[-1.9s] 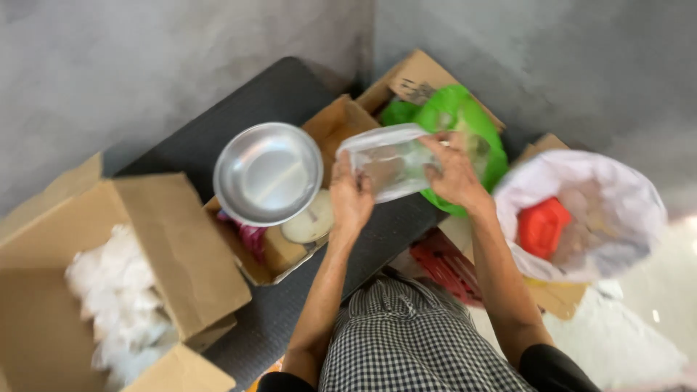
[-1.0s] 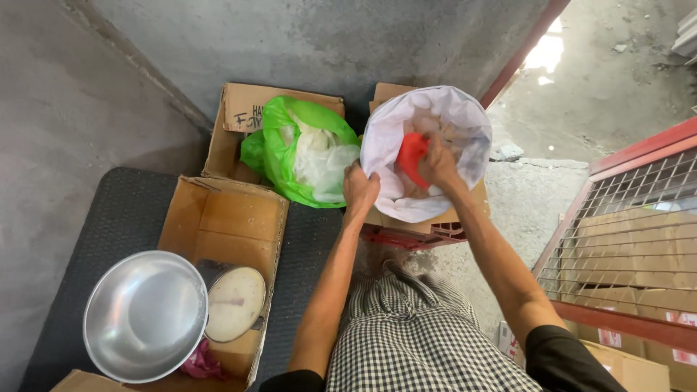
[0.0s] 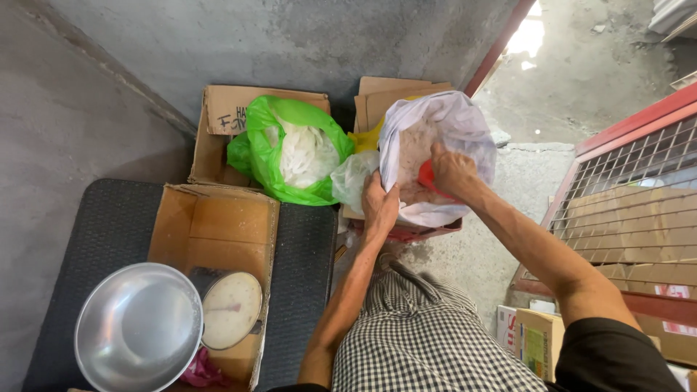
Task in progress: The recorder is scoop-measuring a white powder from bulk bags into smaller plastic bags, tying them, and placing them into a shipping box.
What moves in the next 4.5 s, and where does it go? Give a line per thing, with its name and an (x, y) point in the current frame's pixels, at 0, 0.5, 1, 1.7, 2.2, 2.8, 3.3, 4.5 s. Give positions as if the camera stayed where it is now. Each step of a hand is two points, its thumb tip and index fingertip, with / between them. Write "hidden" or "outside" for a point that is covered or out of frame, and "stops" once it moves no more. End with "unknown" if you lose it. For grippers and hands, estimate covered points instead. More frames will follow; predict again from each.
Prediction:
clear plastic bag: (352, 180) (353, 171) (359, 160) (345, 149) (319, 158) (319, 157) (320, 168) (112, 374)
red plastic scoop: (428, 175) (419, 167) (416, 159) (411, 146) (391, 147) (411, 152) (411, 153) outside
white sack of powder: (436, 158) (441, 152) (445, 149) (434, 145) (415, 149) (420, 144) stops
left hand: (396, 184)/(385, 170) (402, 170)/(390, 156) (404, 160)/(395, 145) (374, 145)/(369, 128) (354, 152)/(346, 147) (340, 137)/(329, 125) (301, 135)/(290, 137) outside
right hand: (435, 168)/(437, 157) (426, 171)/(436, 152) (403, 149)/(416, 130) (416, 156)/(429, 131) (395, 157)/(409, 133) (419, 164)/(435, 137) (429, 163)/(442, 130) (180, 338)/(155, 308)

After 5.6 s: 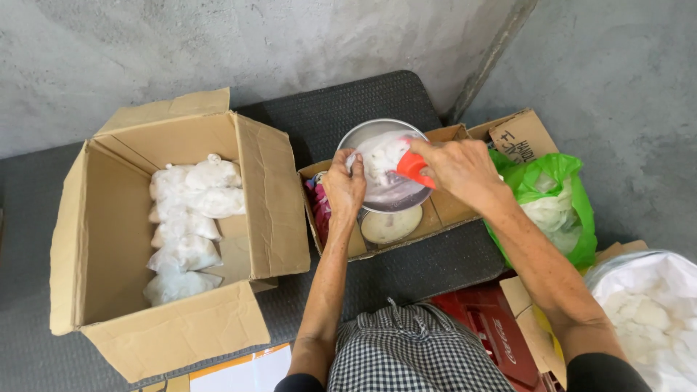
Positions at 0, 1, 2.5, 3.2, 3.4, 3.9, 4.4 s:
red plastic scoop: (412, 164) (417, 168) (404, 175) (472, 201) (547, 246) (674, 386) (607, 365)
white sack of powder: (648, 319) (648, 319) (648, 319) (648, 319) (648, 319) (648, 319) (650, 350)
left hand: (359, 155)/(354, 152) (359, 155)/(355, 151) (340, 153)/(341, 152) (429, 172)/(418, 149) (503, 209)/(503, 190) (576, 292)/(572, 273) (634, 324)/(613, 287)
right hand: (423, 176)/(414, 151) (433, 177)/(414, 152) (422, 181)/(410, 160) (479, 231)/(511, 216) (546, 279)/(586, 274) outside (610, 376)/(634, 366)

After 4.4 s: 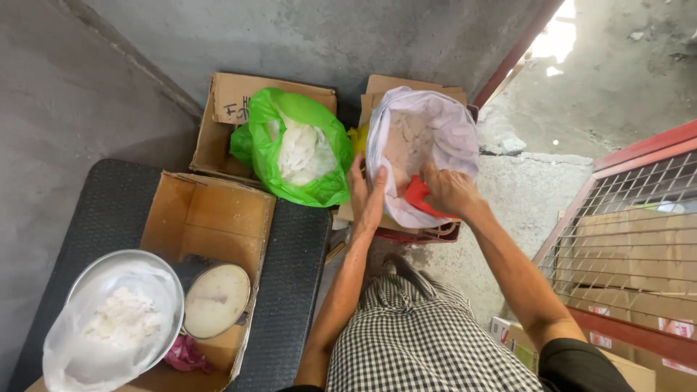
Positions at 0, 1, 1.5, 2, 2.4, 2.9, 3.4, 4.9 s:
clear plastic bag: (111, 324) (111, 324) (111, 324) (111, 324) (111, 324) (111, 324) (111, 324) (99, 335)
red plastic scoop: (418, 194) (408, 180) (396, 181) (412, 162) (439, 165) (439, 170) (427, 179) outside
left hand: (384, 170)/(359, 153) (378, 187)/(370, 160) (379, 188)/(367, 162) (370, 158)/(364, 148) (354, 148)/(343, 138) (354, 165)/(335, 158) (344, 191)/(330, 178) outside/(69, 381)
right hand: (426, 199)/(428, 175) (425, 184)/(422, 170) (396, 173)/(402, 165) (420, 172)/(435, 165) (447, 180)/(466, 176) (454, 188)/(471, 183) (452, 194)/(471, 196) outside

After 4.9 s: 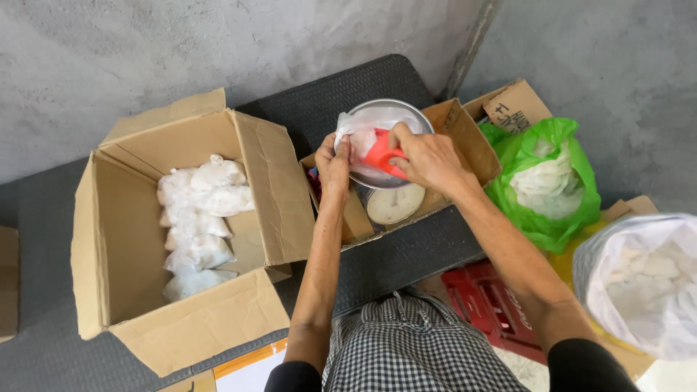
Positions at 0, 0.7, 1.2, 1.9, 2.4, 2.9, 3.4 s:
clear plastic bag: (370, 133) (378, 141) (382, 139) (389, 131) (377, 129) stops
red plastic scoop: (382, 151) (407, 132) (412, 134) (459, 144) (650, 271) (673, 285) (678, 288)
left hand: (348, 137)/(353, 135) (350, 135)/(356, 136) (353, 136)/(359, 136) (374, 146)/(350, 122) (515, 204)/(516, 200) (656, 296)/(667, 281) outside
right hand: (390, 161)/(398, 142) (419, 133)/(416, 120) (422, 132)/(429, 127) (473, 169)/(497, 163) (666, 293)/outside (657, 297)/(682, 291) outside

